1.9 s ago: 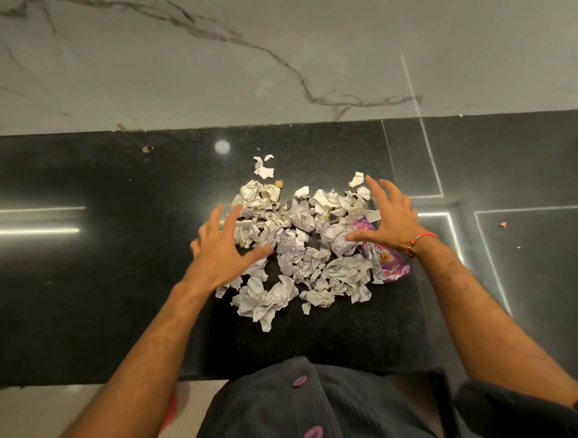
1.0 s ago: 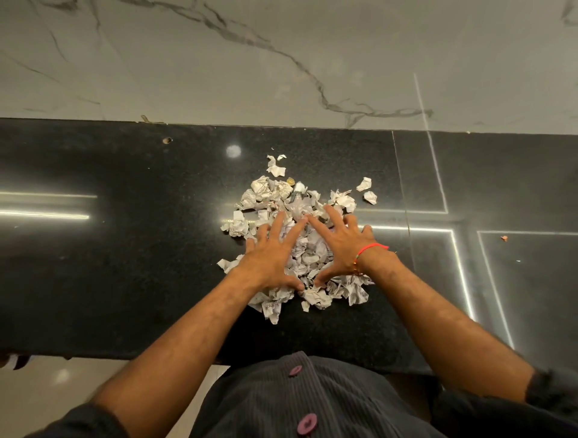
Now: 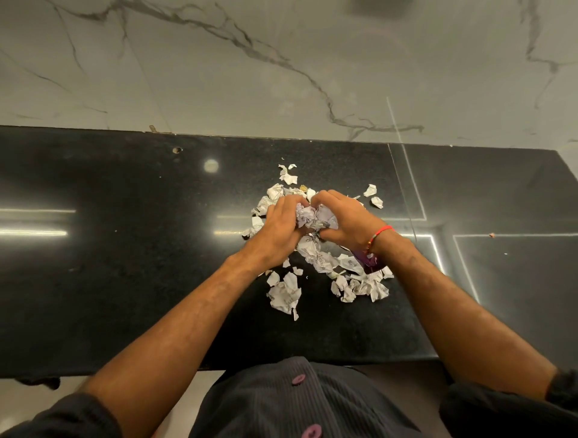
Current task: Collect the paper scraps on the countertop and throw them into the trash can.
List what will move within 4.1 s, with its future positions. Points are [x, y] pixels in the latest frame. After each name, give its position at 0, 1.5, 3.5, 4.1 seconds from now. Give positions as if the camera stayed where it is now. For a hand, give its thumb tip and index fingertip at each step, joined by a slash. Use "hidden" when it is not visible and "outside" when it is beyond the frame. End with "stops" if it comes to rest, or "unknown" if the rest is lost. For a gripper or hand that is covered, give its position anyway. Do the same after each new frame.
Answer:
bunch of crumpled paper with purple wrapper: [315, 229] outside outside outside
left hand: [307, 227]/[306, 205] outside outside outside
right hand: [314, 234]/[309, 208] outside outside outside

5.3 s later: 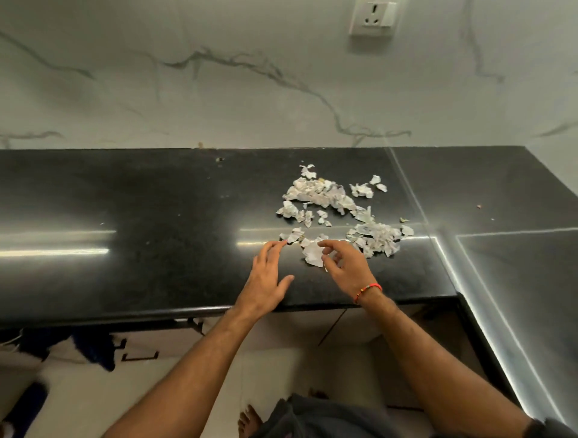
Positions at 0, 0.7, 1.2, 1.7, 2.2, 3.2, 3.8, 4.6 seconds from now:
bunch of white paper scraps: [336, 215] [341, 206] [355, 201] [342, 193] [337, 190] [393, 180] stops
left hand: [293, 278]/[285, 240] [337, 254]/[324, 232] [351, 234]/[349, 206] [345, 235]/[353, 223] [377, 233]/[389, 224] [499, 242]/[508, 232] [434, 215]/[416, 196] [480, 251]/[473, 227]
right hand: [324, 258]/[319, 247] [380, 260]/[400, 216] [386, 234]/[395, 213] [379, 250]/[380, 245] [412, 235]/[419, 223] [562, 261]/outside [518, 226]/[540, 220] [545, 235]/[566, 230]

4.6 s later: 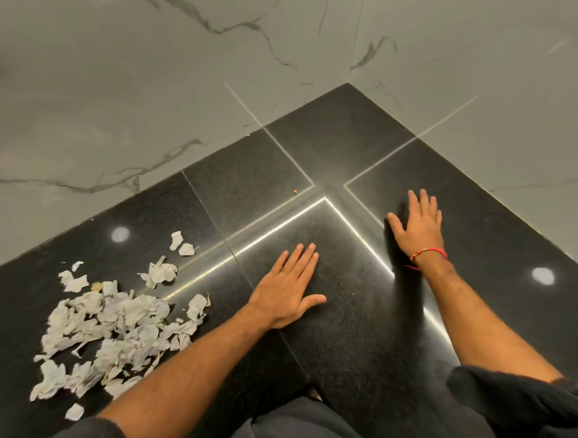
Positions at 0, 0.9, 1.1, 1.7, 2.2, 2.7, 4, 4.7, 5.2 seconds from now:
bunch of white paper scraps: [113, 336] [82, 337] [71, 347] [48, 373] [29, 379] [54, 356] [92, 343] [55, 402] [108, 376]
left hand: [323, 295]/[312, 253] [199, 301]/[184, 278] [171, 319]/[162, 295] [118, 377]/[75, 376] [45, 369]/[15, 363] [31, 320]/[28, 304] [72, 271]/[72, 258] [97, 397]/[52, 326] [136, 371]/[113, 341]
right hand: [393, 217]/[412, 197] [250, 227]/[260, 200] [197, 277]/[195, 251] [163, 328]/[173, 291] [143, 298]/[155, 265] [137, 271]/[145, 255] [99, 277]/[103, 265] [115, 381]/[115, 286] [136, 383]/[118, 332]

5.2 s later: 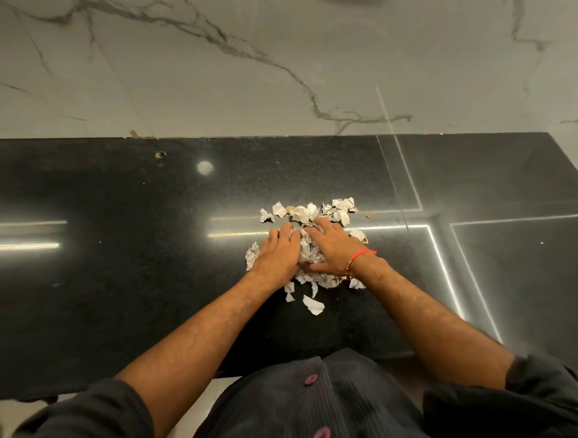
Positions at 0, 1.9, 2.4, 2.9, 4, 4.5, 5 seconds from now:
bunch of white paper scraps: [309, 251] outside outside outside stops
small folded white paper scrap: hidden [215, 396] [215, 396] [215, 396] [216, 396] [198, 424] hidden
left hand: [303, 263]/[297, 232] outside unknown
right hand: [306, 271]/[304, 227] outside outside outside [220, 400]/[215, 393] [201, 423]/[199, 425] outside

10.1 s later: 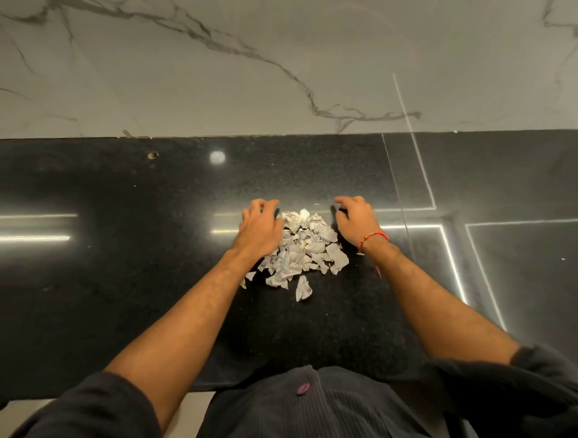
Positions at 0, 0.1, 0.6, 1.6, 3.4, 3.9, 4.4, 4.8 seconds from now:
bunch of small white paper scraps: [303, 248] [304, 247] [293, 264] [289, 253] outside [128, 437] stops
left hand: [282, 217]/[280, 203] [295, 219]/[296, 206] [284, 316]/[259, 233] [283, 257]/[284, 257] outside outside outside outside
right hand: [339, 214]/[332, 204] [319, 220]/[309, 209] [318, 302]/[315, 225] [294, 258]/[289, 253] outside outside outside outside

